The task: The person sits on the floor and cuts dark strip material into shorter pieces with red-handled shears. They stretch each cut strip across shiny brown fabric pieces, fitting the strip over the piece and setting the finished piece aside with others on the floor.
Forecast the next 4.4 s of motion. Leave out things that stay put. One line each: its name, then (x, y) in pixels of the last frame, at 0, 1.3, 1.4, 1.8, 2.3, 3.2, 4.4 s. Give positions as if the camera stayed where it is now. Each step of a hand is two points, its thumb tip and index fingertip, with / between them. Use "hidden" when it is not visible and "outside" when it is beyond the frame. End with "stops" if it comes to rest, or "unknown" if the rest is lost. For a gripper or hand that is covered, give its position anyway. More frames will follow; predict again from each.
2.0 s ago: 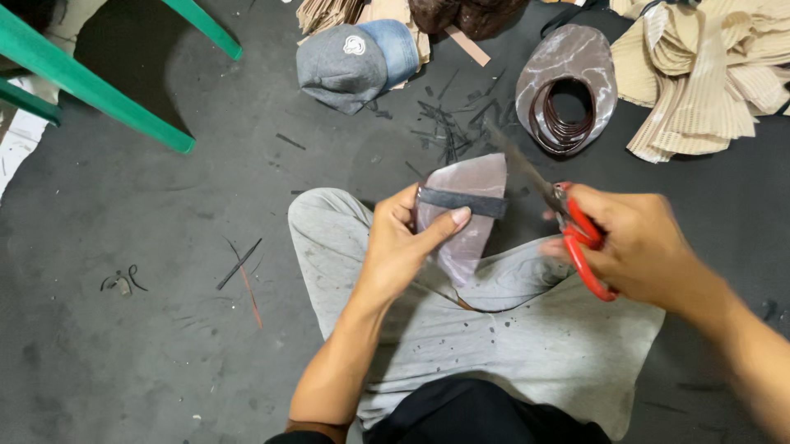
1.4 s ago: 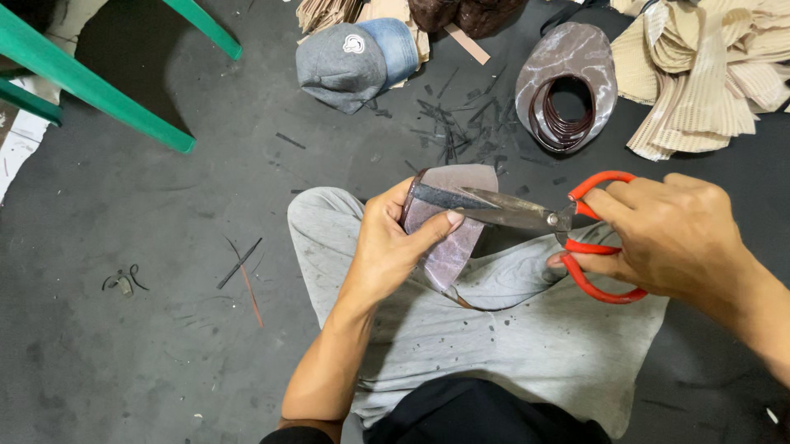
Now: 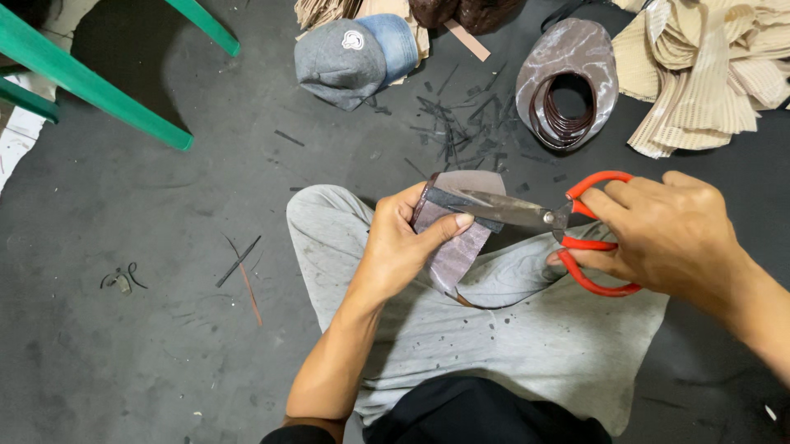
red-handled shears: (558, 221) (648, 218) (673, 214) (677, 227) (670, 218) (422, 205) (401, 190)
shiny brown fabric piece with dark strip: (458, 228) (484, 202) (504, 170) (579, 110) hidden hidden hidden
large stack of shiny brown fabric pieces: (565, 84) (565, 84) (565, 84) (565, 84) (569, 98) (364, 68) (520, 121)
left hand: (469, 220)/(471, 198) (463, 174)/(476, 177) (487, 170)/(488, 169) (561, 183)/(570, 174) (554, 164)/(571, 121) (405, 136)/(383, 111) (480, 133)/(493, 133)
right hand: (561, 262)/(598, 210) (604, 228)/(605, 217) (628, 219)/(627, 214) (621, 228)/(612, 230) (606, 223)/(606, 227) (430, 200)/(436, 182) (519, 179)/(525, 151)

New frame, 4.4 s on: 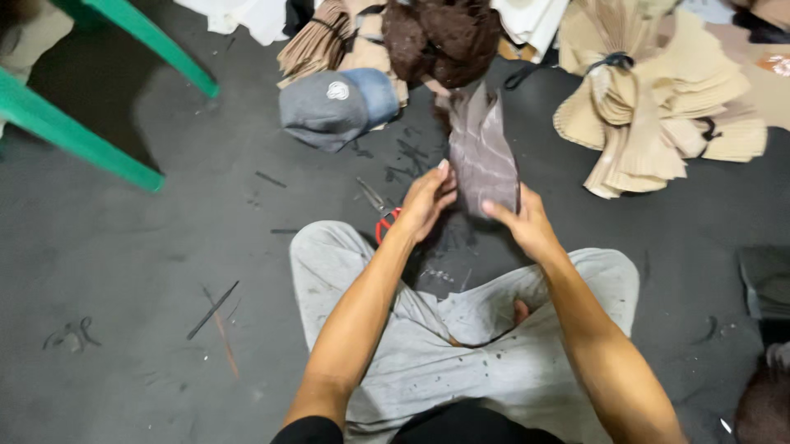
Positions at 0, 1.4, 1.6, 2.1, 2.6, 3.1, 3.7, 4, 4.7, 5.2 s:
large stack of shiny brown fabric pieces: (481, 154) (439, 199) (436, 203) (403, 189) (412, 192) (433, 202) (421, 194) (412, 183) (393, 187) (386, 183)
thin bunch of shiny brown fabric pieces: hidden hidden hidden (562, 159) (514, 175) stops
left hand: (444, 165)/(456, 165) (451, 223)/(460, 215) (449, 219)/(454, 213) (421, 213)/(423, 180) (430, 216)/(449, 188) (455, 247)/(454, 214) (424, 203)/(436, 190) (429, 206)/(429, 188) (401, 187)/(402, 170) (411, 200)/(399, 171)
right hand: (483, 208)/(487, 182) (503, 227)/(501, 211) (509, 229)/(504, 217) (584, 193)/(592, 183) (466, 237)/(483, 232) (505, 232)/(514, 231) (500, 238)/(509, 223) (489, 231)/(493, 210) (460, 237)/(466, 219) (483, 240)/(488, 217)

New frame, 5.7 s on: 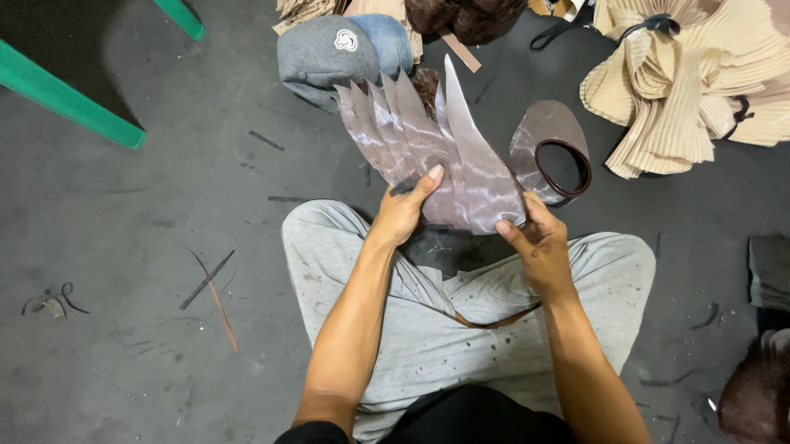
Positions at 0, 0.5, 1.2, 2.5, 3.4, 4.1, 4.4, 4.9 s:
large stack of shiny brown fabric pieces: (434, 160) (440, 163) (407, 164) (452, 165) (454, 158) (443, 154) (437, 153) (328, 132)
small bunch of shiny brown fabric pieces: hidden hidden (600, 136) (549, 160) stops
small stack of shiny brown fabric pieces: hidden hidden hidden hidden hidden (500, 161) (498, 166) (439, 148)
left hand: (435, 175)/(440, 164) (424, 158)/(434, 151) (417, 161)/(420, 151) (451, 172)/(459, 164) (458, 175)/(463, 160) (455, 181)/(459, 168) (456, 180)/(444, 163) (377, 147)/(359, 150)
right hand: (496, 226)/(499, 195) (487, 221)/(490, 209) (602, 205)/(609, 194) (494, 232)/(511, 217) (486, 223)/(504, 208) (512, 214)/(520, 186) (514, 204)/(520, 189) (448, 194)/(461, 160)

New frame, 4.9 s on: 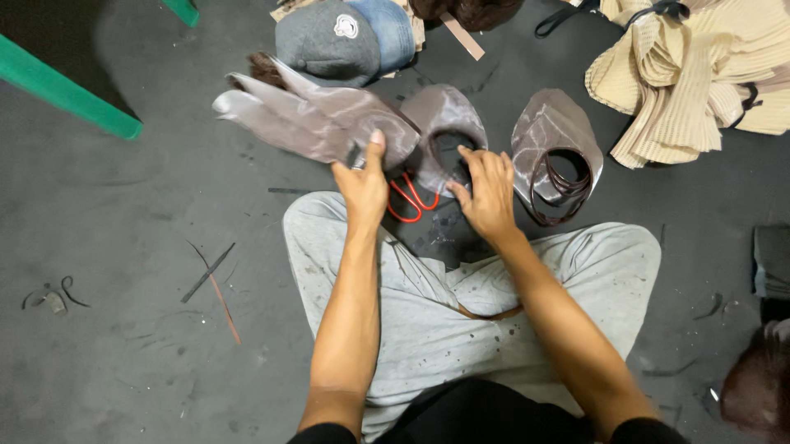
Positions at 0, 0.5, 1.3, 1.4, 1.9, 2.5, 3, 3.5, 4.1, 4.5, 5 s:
large stack of shiny brown fabric pieces: (327, 121) (441, 148) (464, 151) (465, 155) (636, 114) (550, 134) (546, 117) (554, 126) stops
small stack of shiny brown fabric pieces: (444, 136) (437, 138) (422, 144) (422, 144) (422, 144) (446, 144) (429, 146) (426, 142) (446, 143) (460, 145) (473, 103)
left hand: (378, 136)/(359, 140) (459, 168)/(452, 156) (445, 158)/(457, 150) (444, 154)/(463, 154) (471, 236)/(469, 191) (436, 177)/(436, 160) (433, 166)/(429, 148) (417, 145)/(383, 126) (439, 132)/(455, 128) (449, 146)/(460, 136) (410, 132)/(411, 120)
right hand: (450, 184)/(464, 149) (523, 199)/(524, 187) (489, 196)/(499, 186) (492, 196)/(498, 191) (637, 189)/(654, 191) (541, 174)/(553, 165) (523, 166)/(547, 130) (446, 172)/(454, 157) (479, 181)/(481, 164) (478, 186)/(474, 171) (476, 162)/(478, 153)

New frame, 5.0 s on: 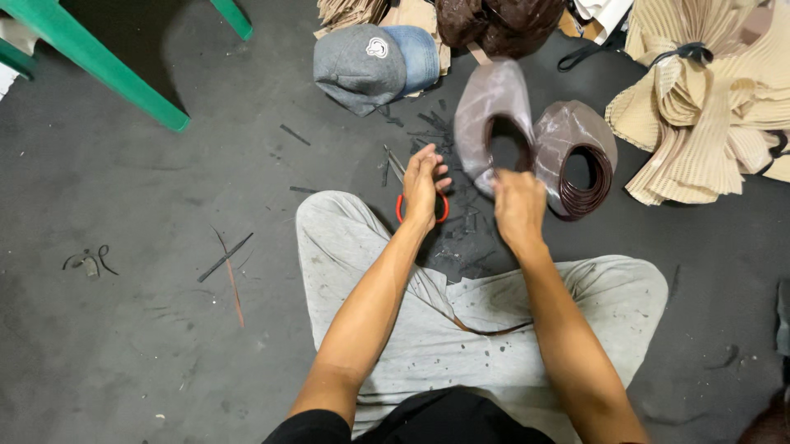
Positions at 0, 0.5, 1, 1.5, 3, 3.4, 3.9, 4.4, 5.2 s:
small stack of shiny brown fabric pieces: (494, 127) (512, 143) stops
stack of brown pieces with dark mottled lining: hidden hidden hidden hidden outside (253, 106) (512, 133) (570, 109) (507, 114)
left hand: (433, 150)/(435, 139) (358, 176)/(369, 159) (175, 244)/(183, 231) (67, 203)/(83, 194) (132, 209)/(139, 218) (120, 201)/(127, 221) (478, 209)/(456, 169) (443, 171)/(433, 181) (427, 153)/(438, 142)
right hand: (494, 184)/(497, 177) (486, 380)/(471, 358) (379, 250)/(368, 206) (216, 124)/(187, 87) outside (422, 180)/(404, 157) (516, 215)/(536, 199) (585, 224)/(582, 207) (541, 197)/(544, 175)

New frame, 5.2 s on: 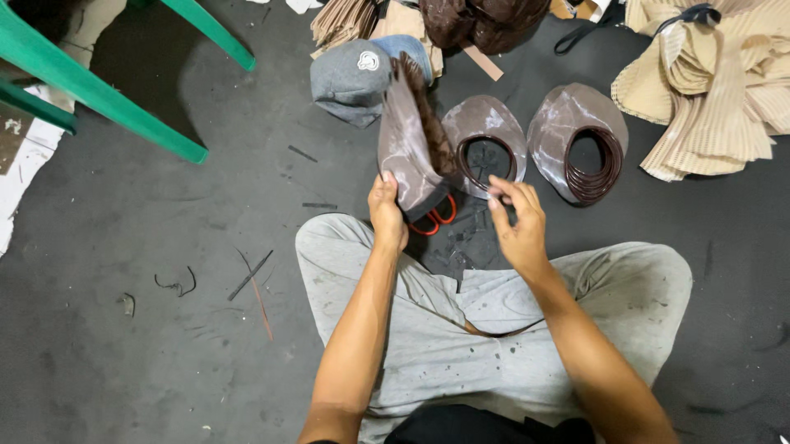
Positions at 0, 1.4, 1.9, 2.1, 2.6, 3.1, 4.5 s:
red-handled shears: (431, 212) (431, 212) (417, 196) (422, 196) (524, 270) (510, 267) (527, 280)
stack of brown pieces with dark mottled lining: (411, 142) (406, 138) (334, 188) stops
shiny brown fabric piece with wide dark strip: hidden (318, 188) (324, 245) (365, 224) (405, 213) (428, 217) (406, 208)
left hand: (388, 171)/(400, 159) (289, 231)/(291, 231) (314, 284)/(294, 248) (367, 264)/(348, 221) (396, 219)/(394, 206) (429, 238)/(422, 218) (399, 213)/(389, 193)
right hand: (494, 201)/(494, 181) (406, 173)/(415, 173) (424, 214)/(433, 192) (428, 215)/(432, 187) (507, 294)/(524, 298) (488, 295)/(521, 260) (509, 312)/(548, 295)

